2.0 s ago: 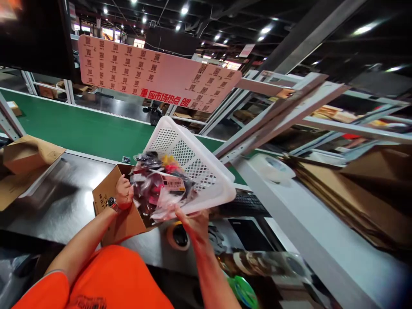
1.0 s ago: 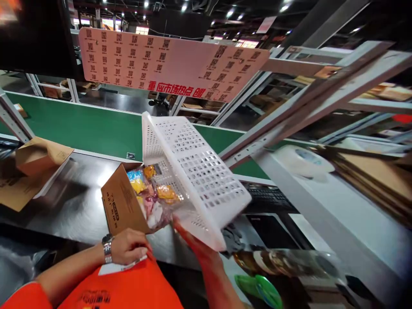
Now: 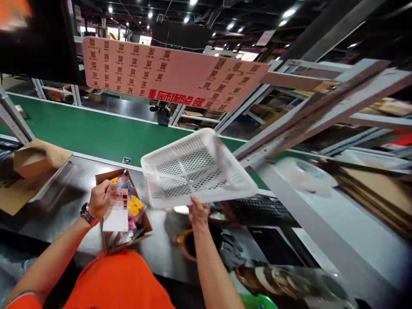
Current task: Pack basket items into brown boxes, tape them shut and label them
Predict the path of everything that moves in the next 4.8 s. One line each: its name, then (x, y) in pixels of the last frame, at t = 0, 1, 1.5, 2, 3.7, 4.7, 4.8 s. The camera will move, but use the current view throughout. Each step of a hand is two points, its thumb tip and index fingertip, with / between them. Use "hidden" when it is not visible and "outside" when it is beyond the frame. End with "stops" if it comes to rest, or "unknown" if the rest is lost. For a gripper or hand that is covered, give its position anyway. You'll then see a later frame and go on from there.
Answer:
white plastic basket: (193, 172) (181, 196) (181, 193) stops
brown cardboard box: (122, 212) (116, 220) (98, 213) (105, 209) (124, 214) (127, 214) (127, 215)
white shipping label: (117, 210) (160, 204) (179, 201) stops
left hand: (116, 182)/(109, 195) (96, 179)/(94, 184) (67, 189)/(66, 195) (72, 185)/(71, 191) unknown
right hand: (190, 191)/(192, 194) (171, 185)/(172, 177) (123, 180)/(122, 177) (121, 162)/(120, 162) (144, 214)/(146, 198) (135, 198)/(129, 187) (136, 197)/(132, 190)

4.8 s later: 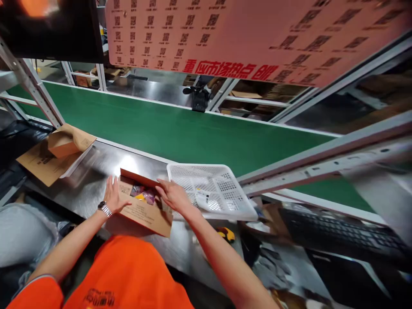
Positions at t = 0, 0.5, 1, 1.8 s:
brown cardboard box: (145, 204) (141, 207) (141, 215) (140, 218)
left hand: (131, 199)/(116, 176) (146, 233)/(145, 199) (136, 228)/(140, 204) (136, 230)/(140, 205)
right hand: (156, 189)/(152, 181) (153, 193)/(149, 187) (126, 184)/(133, 190) (122, 181)/(124, 172)

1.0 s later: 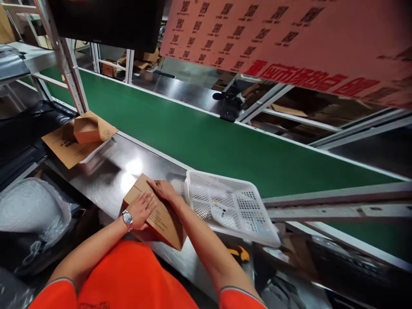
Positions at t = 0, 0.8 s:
right hand: (144, 180)/(148, 186) (141, 176)/(142, 167)

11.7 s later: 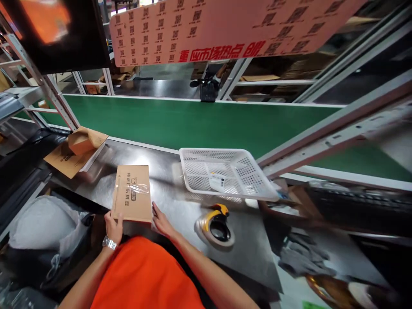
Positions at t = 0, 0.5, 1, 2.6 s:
white shipping label: (218, 181) (218, 181) (225, 184) (146, 209)
left hand: (118, 214)/(115, 208) (152, 199)/(148, 184) (159, 192)/(156, 183) (153, 214)/(153, 211)
right hand: (151, 217)/(146, 203) (186, 205)/(181, 202) (224, 182)/(227, 181) (156, 219)/(153, 222)

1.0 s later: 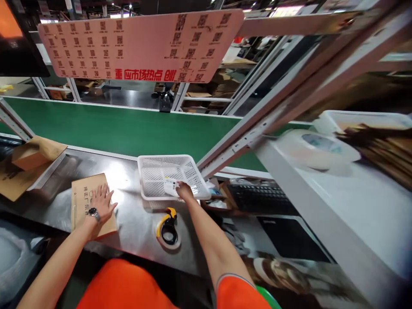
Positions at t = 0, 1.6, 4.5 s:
white shipping label: (171, 186) (91, 224) (88, 211)
left hand: (114, 202)/(113, 192) (101, 227)/(103, 224) (96, 242)/(94, 255)
right hand: (172, 184)/(174, 183) (96, 235)/(99, 237) (92, 211)/(100, 218)

